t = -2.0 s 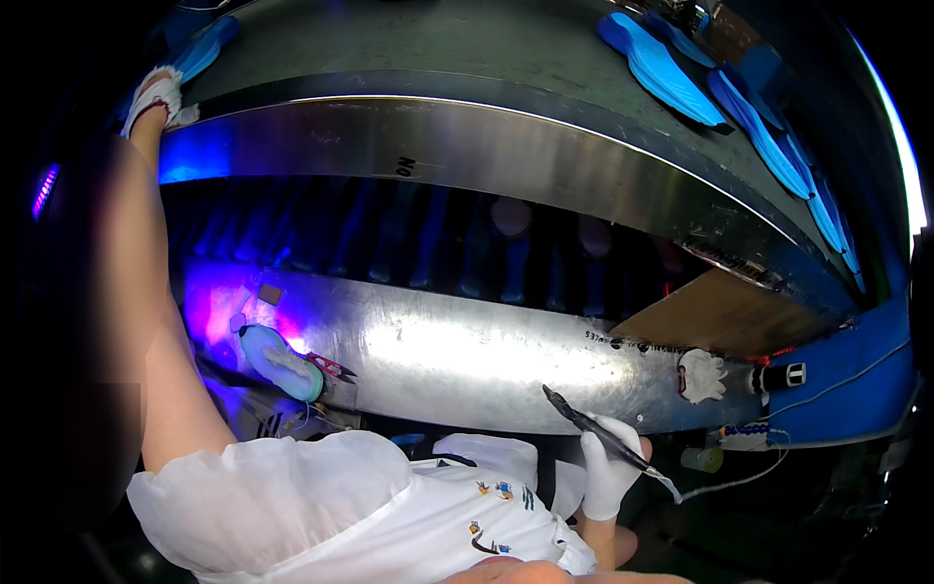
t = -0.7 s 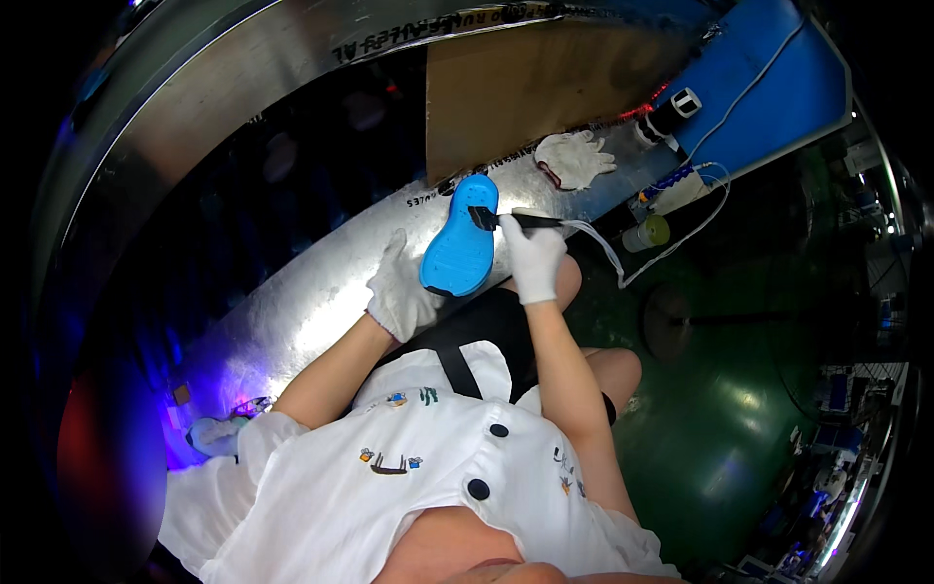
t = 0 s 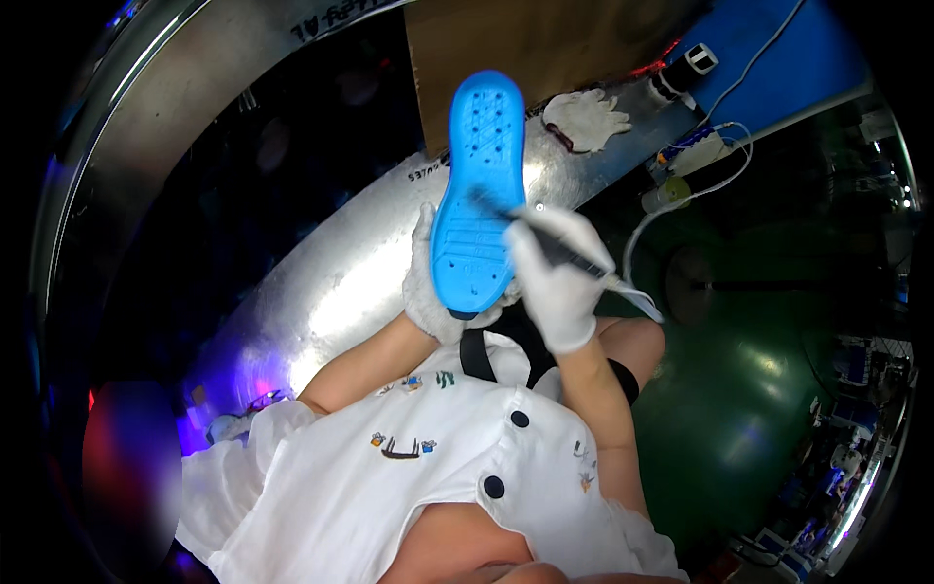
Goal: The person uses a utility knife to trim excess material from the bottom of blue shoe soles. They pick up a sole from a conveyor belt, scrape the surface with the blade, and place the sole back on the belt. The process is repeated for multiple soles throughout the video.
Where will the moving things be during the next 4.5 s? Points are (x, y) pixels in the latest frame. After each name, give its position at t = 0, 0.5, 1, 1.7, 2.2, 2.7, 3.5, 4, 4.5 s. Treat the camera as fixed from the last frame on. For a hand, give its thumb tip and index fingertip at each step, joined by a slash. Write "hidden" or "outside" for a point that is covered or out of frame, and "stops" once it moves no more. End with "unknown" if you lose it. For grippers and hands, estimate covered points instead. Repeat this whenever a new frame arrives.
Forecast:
black brush tool with tube: (543, 238) (463, 307) (468, 315) (497, 292) (536, 303) (567, 298) (507, 317) (509, 314) (489, 294)
blue shoe sole: (479, 194) (465, 174) (482, 170) (524, 233) (515, 222) (501, 212) (505, 172) hidden hidden
left hand: (418, 205)/(505, 215) (406, 187)/(496, 180) (409, 162)/(502, 172) (480, 184)/(496, 199) (441, 222)/(475, 184) (434, 188)/(458, 176) (421, 151)/(439, 154) unknown
right hand: (489, 256)/(497, 236) (471, 294)/(468, 279) (459, 299)/(466, 281) (488, 314)/(486, 289) (523, 321)/(514, 298) (549, 315)/(548, 290) (481, 321)/(478, 299) (488, 333)/(497, 298) (472, 309)/(474, 281)

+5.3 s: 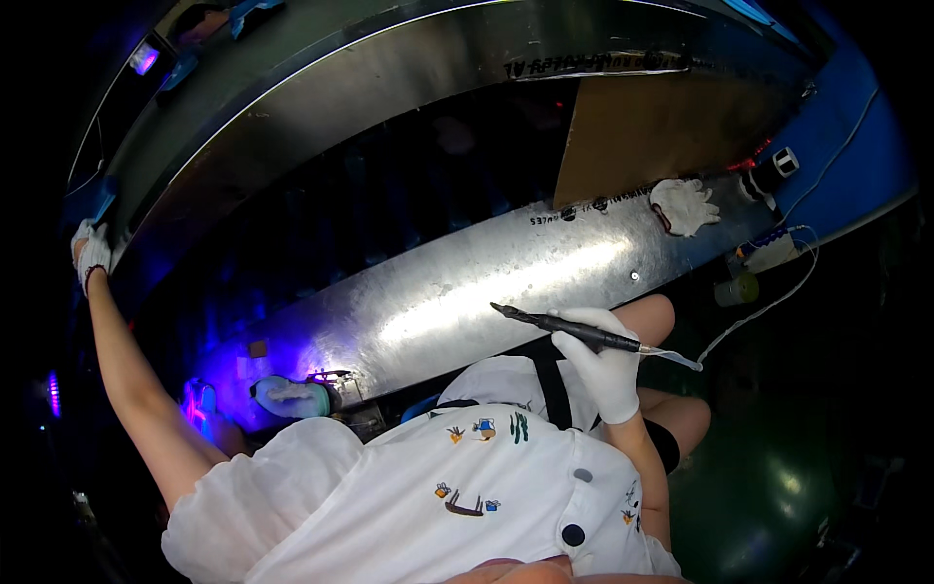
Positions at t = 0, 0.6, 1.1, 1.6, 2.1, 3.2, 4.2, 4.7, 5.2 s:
black brush tool with tube: (572, 330) (598, 336) (691, 338) (647, 259) (636, 266) (635, 297) (592, 311) (564, 327) (574, 328)
blue shoe sole: (99, 201) (264, 27) (468, 140) (590, 255) (614, 266) (597, 230) (587, 218) (590, 212) (631, 269)
left hand: (115, 217)/(106, 216) (236, 54)/(232, 51) (456, 297)/(452, 292) (548, 252)/(560, 256) (558, 251)/(603, 272) (533, 231)/(603, 246) (528, 215)/(604, 230) (524, 205)/(608, 230) (585, 198)/(616, 238)
right hand: (552, 338)/(557, 314) (580, 343)/(587, 322) (688, 337)/(690, 320) (634, 258)/(637, 265) (624, 271)/(633, 260) (604, 297)/(612, 287) (582, 303)/(593, 291) (567, 310)/(578, 299) (568, 337)/(570, 317)

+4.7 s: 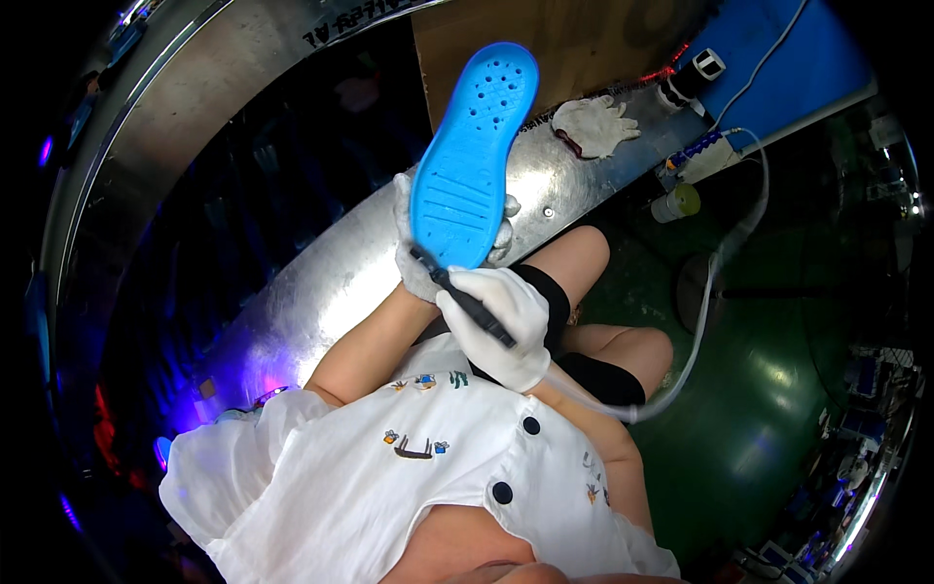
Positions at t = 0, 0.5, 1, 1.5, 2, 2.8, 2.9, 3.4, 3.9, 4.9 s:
black brush tool with tube: (466, 301) (479, 296) (514, 285) (561, 278) (538, 282) (556, 288) (560, 279) (538, 267) (524, 237) (500, 245)
blue shoe sole: (470, 158) (531, 207) (537, 209) (525, 183) (533, 173) outside stops
left hand: (388, 175)/(491, 173) (452, 146)/(503, 179) (467, 197)/(507, 163) (474, 124)/(493, 160) (464, 103)/(495, 145) (258, 16)/outside (283, 47)/(352, 36) unknown
right hand: (463, 280)/(472, 265) (476, 307)/(470, 286) (514, 300)/(501, 279) (552, 301)/(536, 275) (528, 305)/(526, 279) (529, 301)/(539, 274) (539, 282)/(544, 263) (526, 274)/(530, 253) (515, 243)/(517, 228) (510, 240)/(506, 229)

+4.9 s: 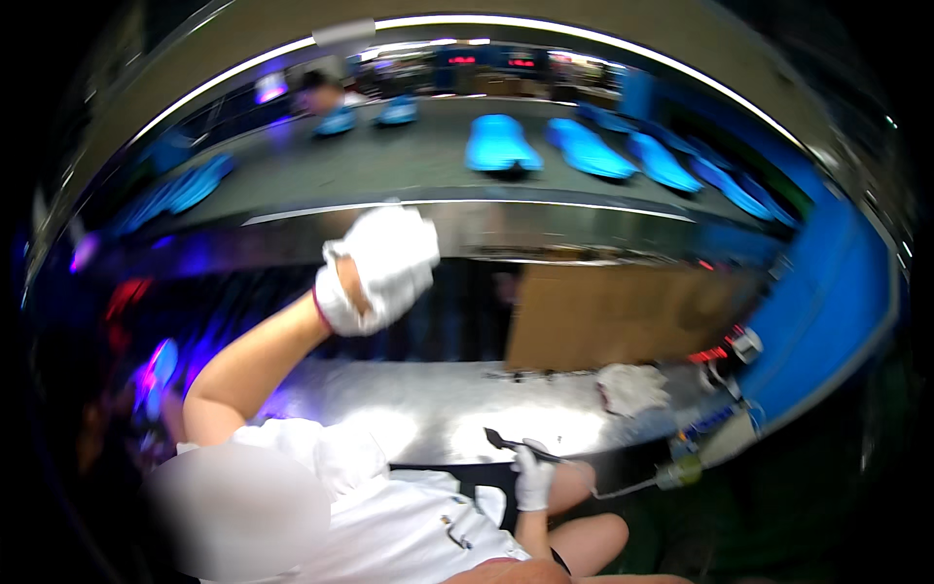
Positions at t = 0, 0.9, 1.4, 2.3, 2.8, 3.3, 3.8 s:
black brush tool with tube: (525, 448) (543, 457) (611, 492) (549, 429) (549, 437) (489, 445) (479, 438)
blue shoe sole: (200, 182) (257, 183) (508, 381) (541, 410) (531, 391) (534, 375) (537, 370)
left hand: (436, 276)/(446, 259) (239, 193)/(239, 182) (464, 464)/(469, 450) (510, 397)/(541, 425) (500, 378)/(544, 410) (512, 357)/(559, 389) (507, 358)/(558, 388)
right hand: (534, 448)/(537, 441) (542, 458)/(543, 453) (603, 488)/(610, 479) (534, 429)/(545, 423) (516, 433)/(522, 422) (490, 438)/(500, 432) (481, 430)/(491, 420)

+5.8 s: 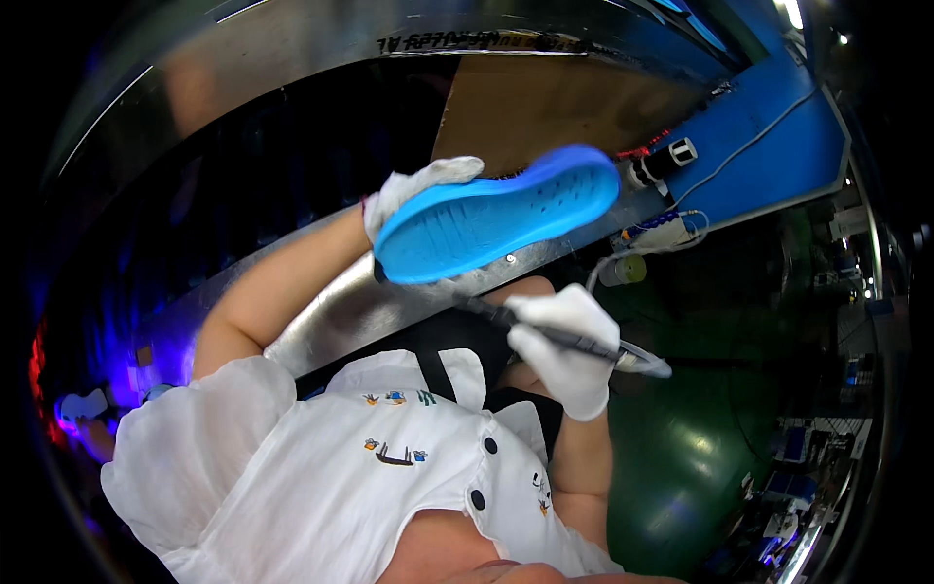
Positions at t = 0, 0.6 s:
blue shoe sole: (496, 216) outside
right hand: (508, 326)/(517, 307) (530, 331)/(550, 308)

